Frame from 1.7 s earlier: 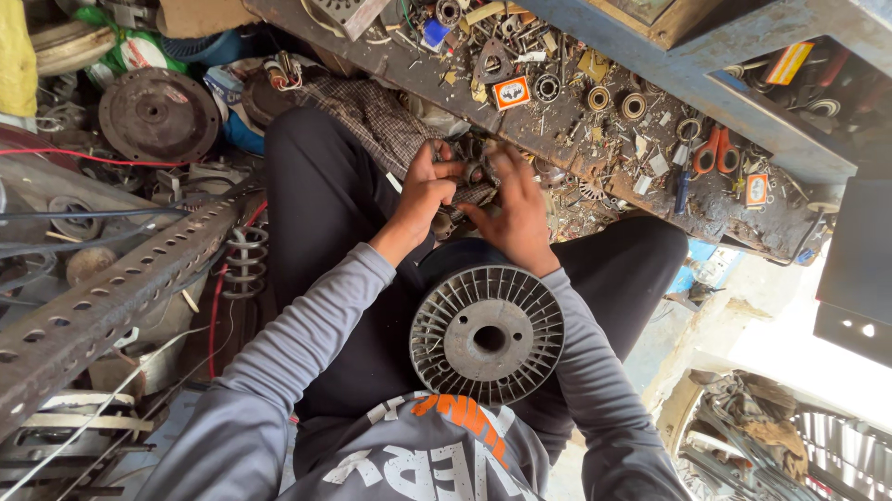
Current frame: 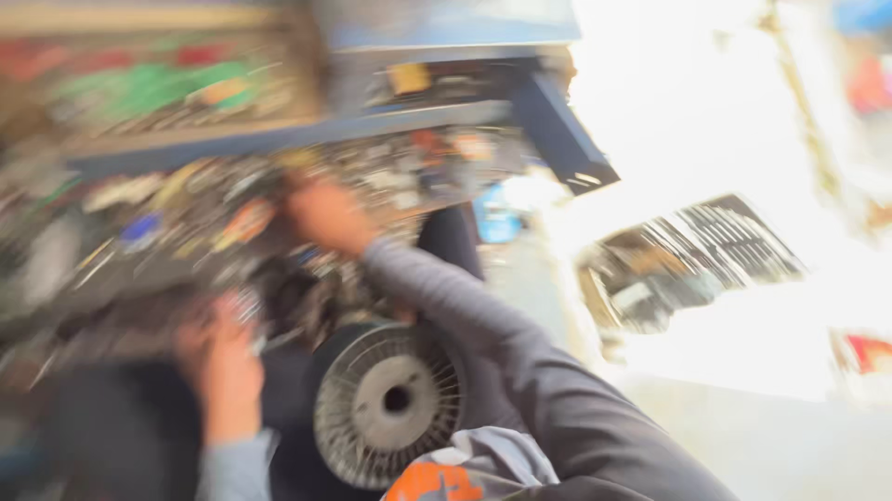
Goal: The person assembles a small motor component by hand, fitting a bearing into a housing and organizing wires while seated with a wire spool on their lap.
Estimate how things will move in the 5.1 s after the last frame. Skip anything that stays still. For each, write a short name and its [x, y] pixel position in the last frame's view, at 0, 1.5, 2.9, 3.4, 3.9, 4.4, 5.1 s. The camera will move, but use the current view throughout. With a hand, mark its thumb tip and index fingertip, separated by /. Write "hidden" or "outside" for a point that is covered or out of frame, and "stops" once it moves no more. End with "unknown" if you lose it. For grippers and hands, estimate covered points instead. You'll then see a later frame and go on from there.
small steel ball bearing: hidden [236, 294] [219, 334] [231, 328] [243, 324] [235, 324] [246, 322]
left hand: [235, 308]/[228, 304] [218, 329]/[189, 308] [225, 329]/[200, 321] [237, 325]/[206, 317] [246, 319]/[221, 314] [235, 319]/[220, 325] [249, 317]/[232, 317]
right hand: [305, 215]/[299, 202] [242, 308]/[239, 299] [262, 356]/[239, 326] [276, 332]/[245, 300] [275, 333]/[242, 296] [285, 329]/[254, 305] [269, 317]/[238, 289]

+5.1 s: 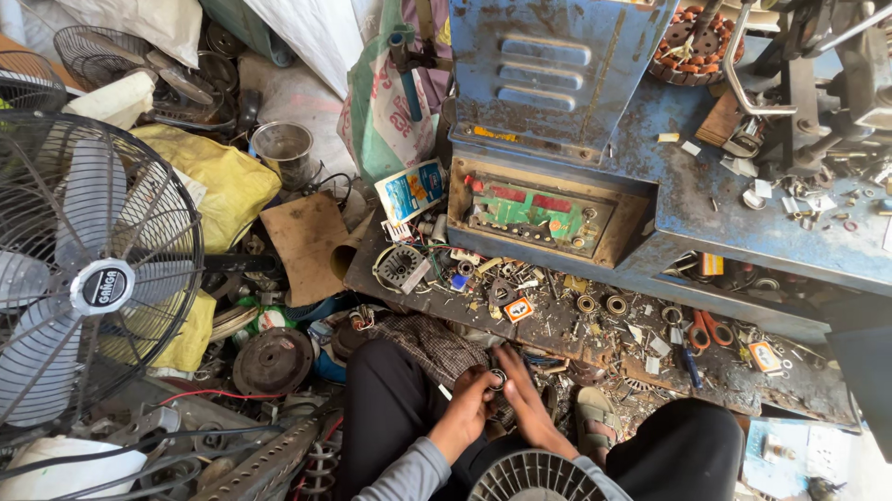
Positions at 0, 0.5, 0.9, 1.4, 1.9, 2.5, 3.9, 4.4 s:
left hand: [494, 379]/[484, 371] [479, 378]/[474, 377] [485, 378]/[465, 358] [490, 382]/[473, 363] [492, 382]/[477, 362] [493, 383]/[476, 362] [493, 387]/[480, 369] [478, 383]/[465, 368]
right hand: [512, 387]/[503, 355] [510, 411]/[496, 380] [508, 406]/[498, 369] [505, 411]/[509, 363] [494, 410]/[504, 365] [500, 407]/[502, 377] [504, 415]/[512, 396] [506, 409]/[517, 381]

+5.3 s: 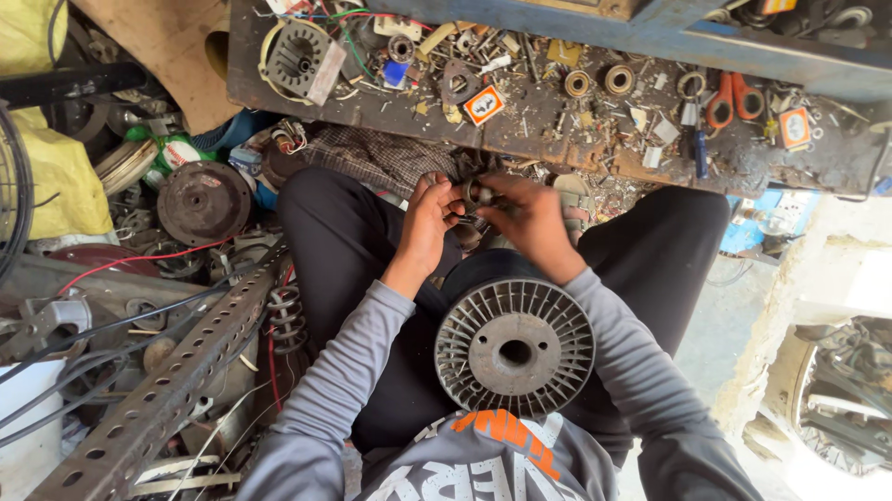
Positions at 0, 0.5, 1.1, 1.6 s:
small steel ball bearing: [477, 193] [491, 197] [471, 199] [519, 183]
left hand: [444, 186]/[443, 185] [434, 176]/[447, 176] [436, 180]/[454, 177] [416, 168]/[444, 173]
right hand: [480, 213]/[487, 177] [485, 211]/[488, 182] [471, 214]/[476, 185] [518, 196]/[522, 166]

